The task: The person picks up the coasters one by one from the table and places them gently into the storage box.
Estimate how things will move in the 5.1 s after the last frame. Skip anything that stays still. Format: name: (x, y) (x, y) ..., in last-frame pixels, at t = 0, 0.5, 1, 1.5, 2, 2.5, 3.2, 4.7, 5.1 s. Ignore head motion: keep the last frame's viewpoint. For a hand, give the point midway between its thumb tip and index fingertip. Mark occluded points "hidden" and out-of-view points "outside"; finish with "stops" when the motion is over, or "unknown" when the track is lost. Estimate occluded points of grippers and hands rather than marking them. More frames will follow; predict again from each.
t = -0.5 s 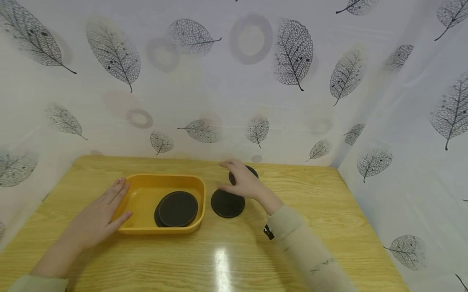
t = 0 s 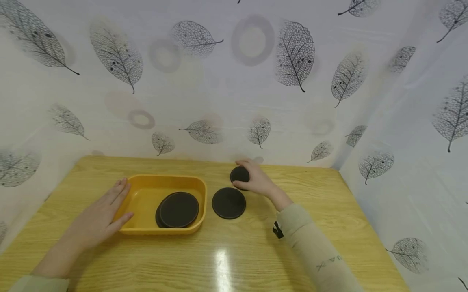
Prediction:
round black coaster: (244, 178) (244, 178) (244, 178) (244, 178) (243, 178) (244, 178) (242, 174) (185, 195) (178, 204)
right hand: (234, 172) (245, 175) (248, 177) (246, 177) (246, 178) (246, 177) (245, 174) (188, 193) (181, 202)

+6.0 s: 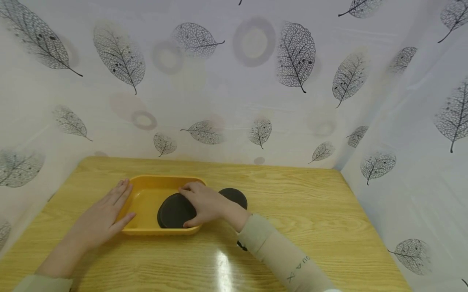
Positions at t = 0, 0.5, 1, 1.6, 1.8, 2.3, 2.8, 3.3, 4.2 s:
round black coaster: (230, 203) (230, 203) (230, 203) (230, 203) (230, 203) (229, 203) (229, 203) (228, 202) (211, 185)
right hand: (180, 207) (184, 201) (214, 193) (230, 198) (231, 201) (229, 204) (229, 203) (230, 200) (214, 185)

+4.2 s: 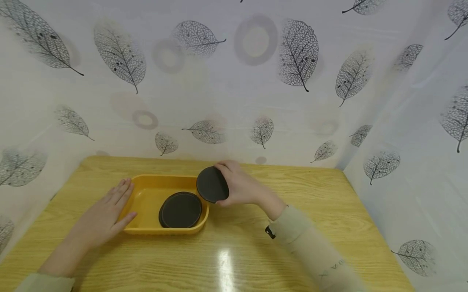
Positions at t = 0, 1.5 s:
round black coaster: (213, 185) (176, 209)
right hand: (215, 185) (177, 207)

